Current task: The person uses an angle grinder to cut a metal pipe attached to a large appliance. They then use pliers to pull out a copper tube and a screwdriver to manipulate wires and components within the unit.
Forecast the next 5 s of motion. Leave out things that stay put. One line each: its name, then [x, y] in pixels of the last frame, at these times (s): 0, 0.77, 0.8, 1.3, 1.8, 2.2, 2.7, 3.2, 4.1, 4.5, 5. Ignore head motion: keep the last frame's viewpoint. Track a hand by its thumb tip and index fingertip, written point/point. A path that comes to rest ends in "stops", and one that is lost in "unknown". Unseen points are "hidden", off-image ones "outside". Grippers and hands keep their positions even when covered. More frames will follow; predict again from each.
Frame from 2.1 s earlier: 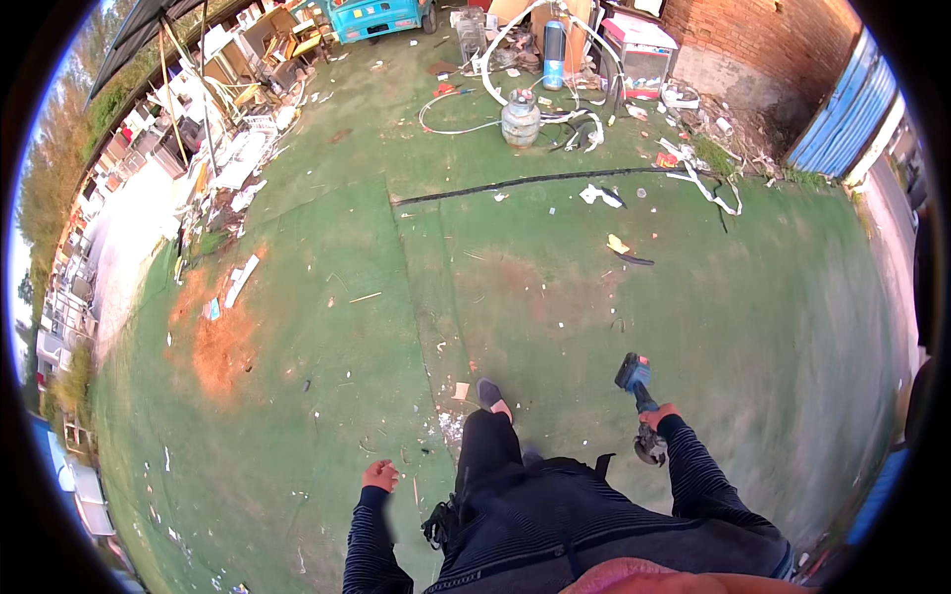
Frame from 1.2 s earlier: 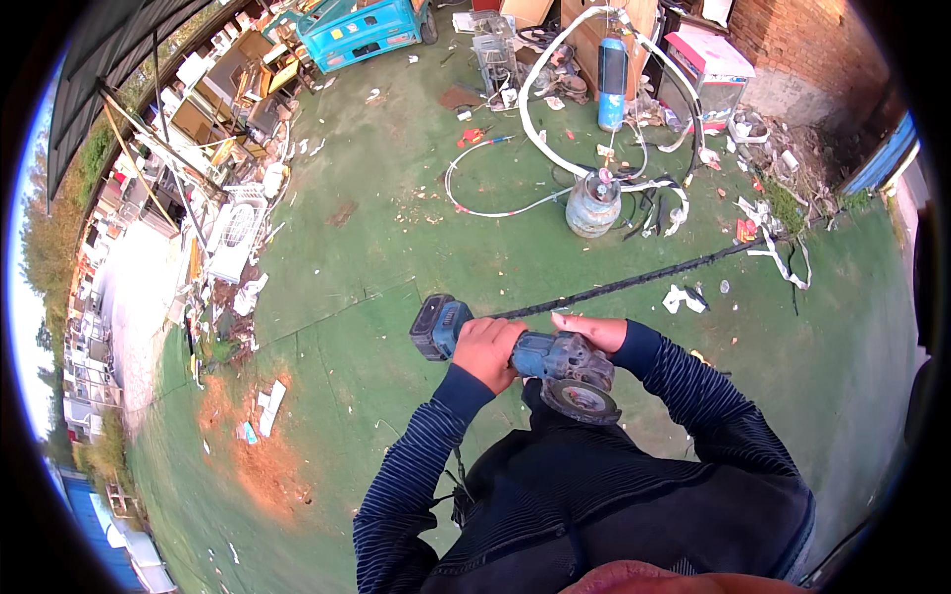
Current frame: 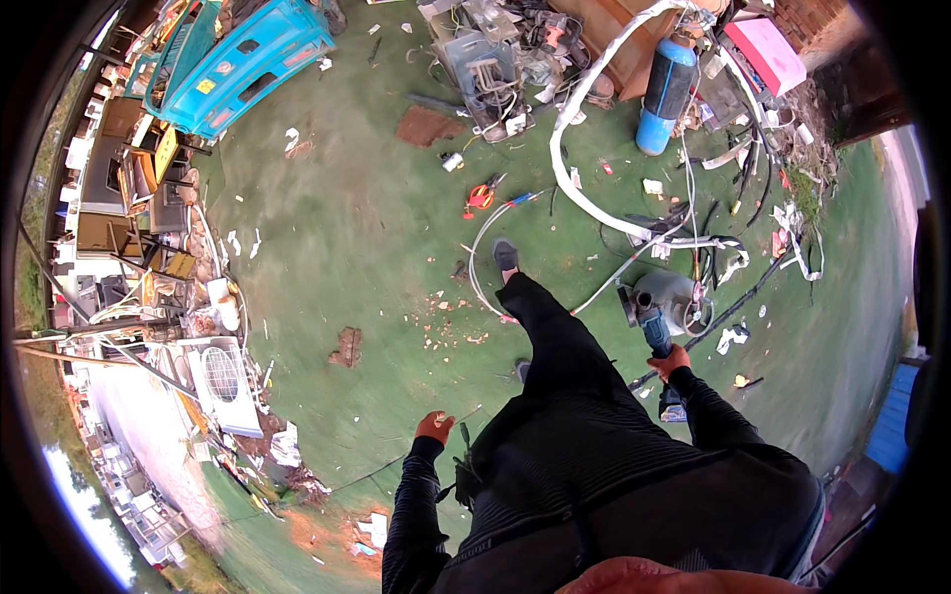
blue cordless angle grinder: [658, 336] [534, 134] [530, 134] [467, 149] [448, 145] [445, 157] [455, 136] [439, 130] [437, 119] stops
bent copper pipe with hooked, sleeved end: hidden hidden hidden [446, 58] [446, 58] [440, 57] [432, 46] stops
left hand: [451, 417]/[442, 413] [356, 273]/[360, 277] [355, 270]/[359, 273] [267, 135]/[268, 137] [406, 103]/[407, 105] [458, 96]/[459, 93] [455, 90]/[457, 85] [444, 71]/[446, 77] [437, 65]/[444, 71] [437, 65]/[443, 71] [435, 111]/[444, 120]
right hand: [651, 361]/[662, 354] [530, 160]/[548, 161] [527, 159]/[546, 159] [452, 167]/[472, 175] [436, 150]/[447, 157] [433, 154]/[442, 160] [444, 143]/[455, 147] [427, 141]/[441, 140] [426, 126]/[438, 128] [425, 131]/[437, 132] [428, 126]/[442, 125]

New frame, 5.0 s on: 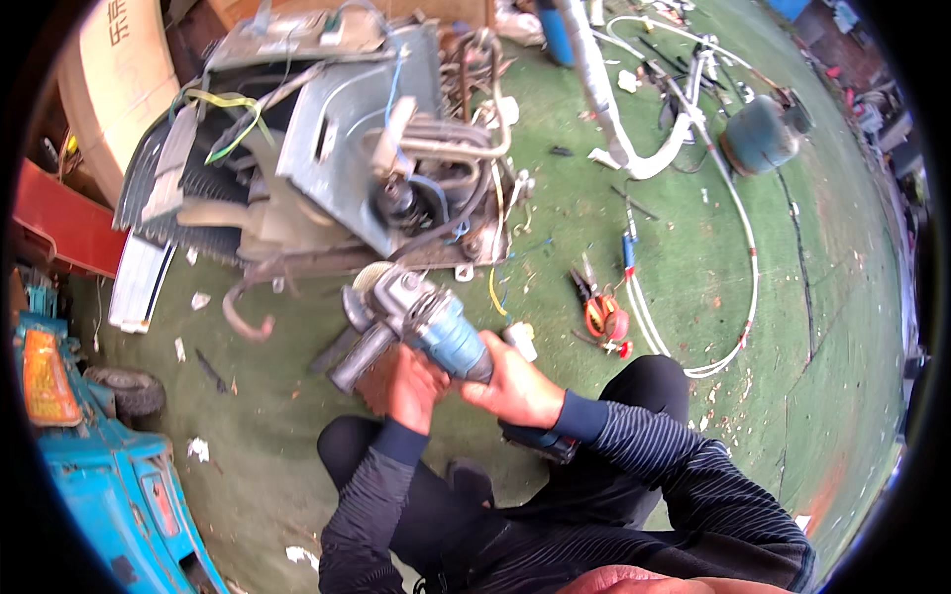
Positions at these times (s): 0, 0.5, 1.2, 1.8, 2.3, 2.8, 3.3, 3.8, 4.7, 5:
blue cordless angle grinder: [453, 342] [436, 351] [468, 346] [463, 349] [474, 344] [532, 303] [501, 297] stops
bent copper pipe with hooked, sleeved end: [253, 276] [253, 276] [253, 276] [253, 276] [253, 276] [254, 274] [259, 281] [296, 270] stops
left hand: [396, 347]/[423, 338] [482, 396]/[515, 383] [503, 392]/[524, 384] [509, 392]/[525, 380] [467, 386]/[474, 385] [392, 279]/[375, 271] [398, 283]/[384, 283] [418, 264]/[413, 273] [414, 271]/[412, 273] [422, 268]/[418, 268]
right hand: [466, 385]/[470, 348] [459, 398]/[463, 361] [473, 391]/[480, 362] [465, 388]/[477, 360] [494, 375]/[501, 346] [561, 325]/[563, 305] [421, 269]/[413, 245] [403, 268]/[436, 258] [404, 271]/[426, 258] [410, 267]/[428, 255]

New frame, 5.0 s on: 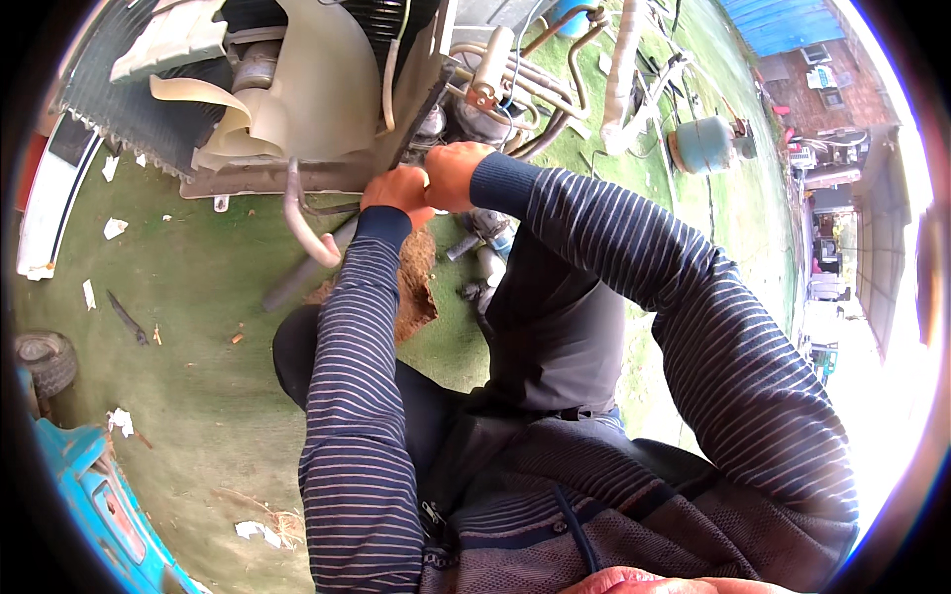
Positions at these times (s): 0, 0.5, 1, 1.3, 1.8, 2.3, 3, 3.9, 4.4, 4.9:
blue cordless angle grinder: [501, 235] [501, 235] [501, 235] [501, 235] [501, 235] [501, 235] [501, 235] [517, 250] [523, 255] [580, 263]
left hand: [426, 197]/[418, 195] [434, 190]/[426, 187] [435, 187]/[425, 194] [437, 186]/[428, 193] [449, 186]/[438, 191] [377, 203]/[358, 191] [365, 215]/[356, 213] [373, 244]/[376, 237] [509, 303]/[506, 301] [504, 298]/[521, 317]
right hand: [436, 194]/[450, 184] [445, 193]/[455, 182] [465, 195]/[478, 183] [464, 197]/[479, 186] [463, 193]/[481, 180] [452, 188]/[473, 177] [530, 201]/[538, 174] [519, 292]/[532, 272] [511, 286]/[513, 278] [555, 268]/[551, 275]

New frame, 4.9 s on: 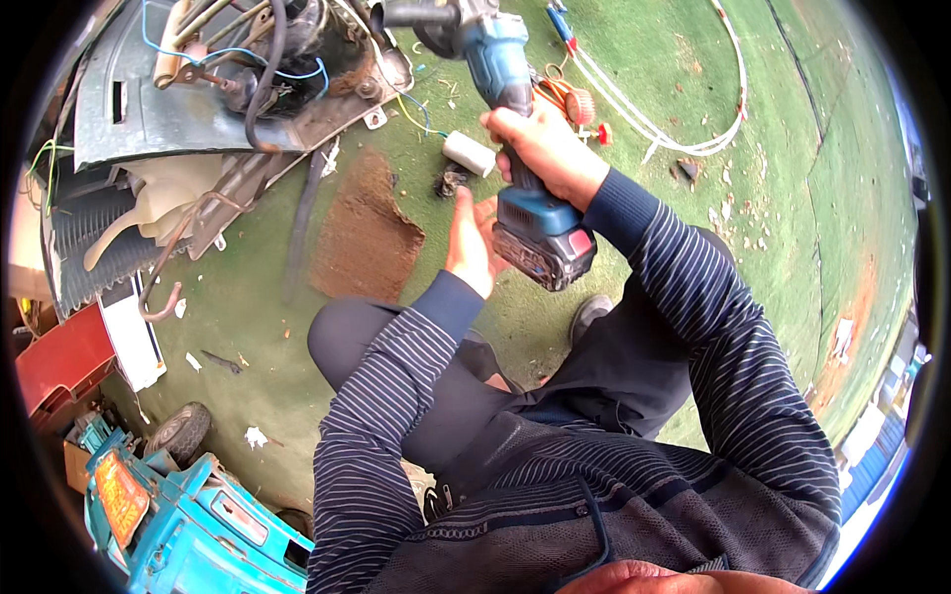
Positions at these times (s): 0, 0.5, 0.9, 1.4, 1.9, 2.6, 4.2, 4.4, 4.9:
blue cordless angle grinder: [510, 97] [517, 92] [528, 102] [540, 100] [552, 98] [534, 91] [366, 176] [358, 183] [338, 193]
bent copper pipe with hooked, sleeved end: [189, 217] [189, 217] [189, 217] [189, 217] [189, 217] [189, 217] [183, 236] [186, 232] [188, 227]
left hand: [462, 187]/[515, 196] [444, 175]/[499, 160] [450, 164]/[489, 159] [460, 165]/[500, 159] [471, 163]/[508, 160] [459, 181]/[502, 174] [241, 195]/[258, 185] [244, 191]/[254, 176] [237, 190]/[253, 176]
right hand: [485, 121]/[493, 132] [492, 87]/[492, 100] [514, 83]/[512, 91] [525, 82]/[517, 89] [535, 81]/[532, 90] [511, 93]/[509, 103] [427, 201]/[439, 174] [430, 204]/[445, 178] [415, 208]/[433, 186]

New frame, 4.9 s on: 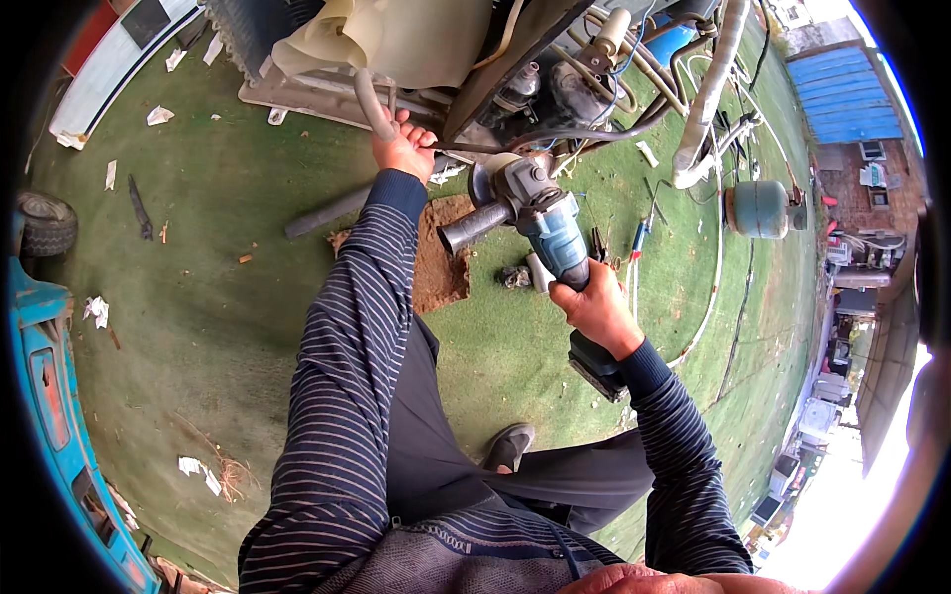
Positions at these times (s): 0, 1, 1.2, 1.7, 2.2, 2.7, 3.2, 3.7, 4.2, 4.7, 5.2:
bent copper pipe with hooked, sleeved end: [366, 83] [368, 83] [369, 83] [364, 82] [362, 83] [367, 83] [372, 81] [365, 79] [372, 87] [369, 109] [391, 121]

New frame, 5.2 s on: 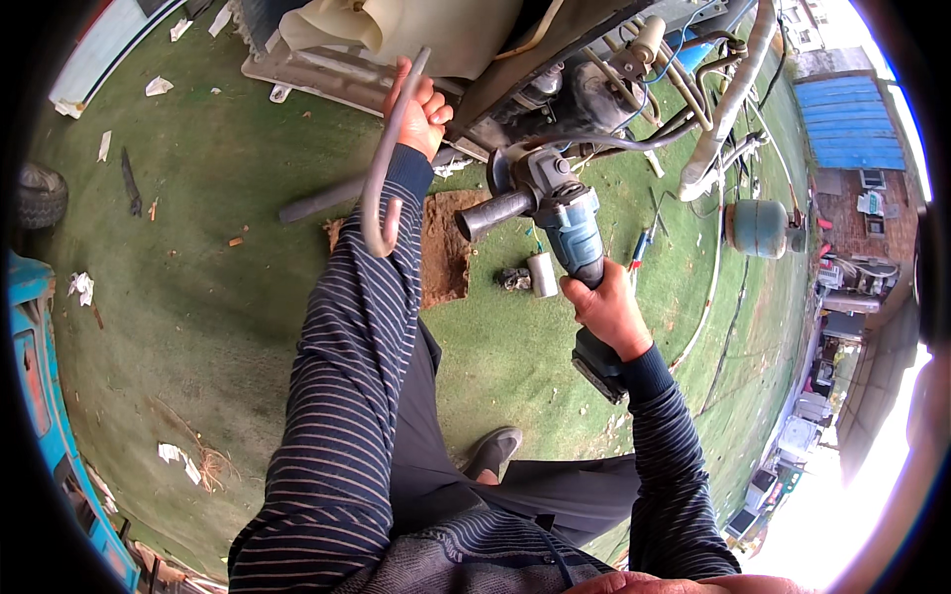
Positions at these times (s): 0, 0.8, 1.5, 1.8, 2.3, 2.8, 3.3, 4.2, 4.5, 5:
blue cordless angle grinder: [575, 239] [646, 283] [680, 244] [637, 229] [634, 210] [651, 210] [651, 198] [645, 198] [629, 212] [644, 231]
bent copper pipe with hooked, sleeved end: [401, 104] [240, 162] [283, 158] stops
left hand: [396, 60]/[416, 85] [206, 212]/[217, 220] [600, 145]/[621, 89] [593, 138]/[598, 100] [574, 67]/[559, 75] [600, 77]/[588, 87] [598, 80]/[586, 86] [598, 78]/[586, 80] [593, 76]/[584, 76] [597, 78]/[580, 67]
right hand: [568, 281]/[576, 280] [641, 322]/[642, 302] [653, 264]/[655, 257] [626, 258]/[631, 235] [625, 243]/[620, 224] [636, 234]/[638, 206] [642, 224]/[642, 192] [632, 218]/[633, 192] [615, 235]/[619, 219] [628, 251]/[633, 235]

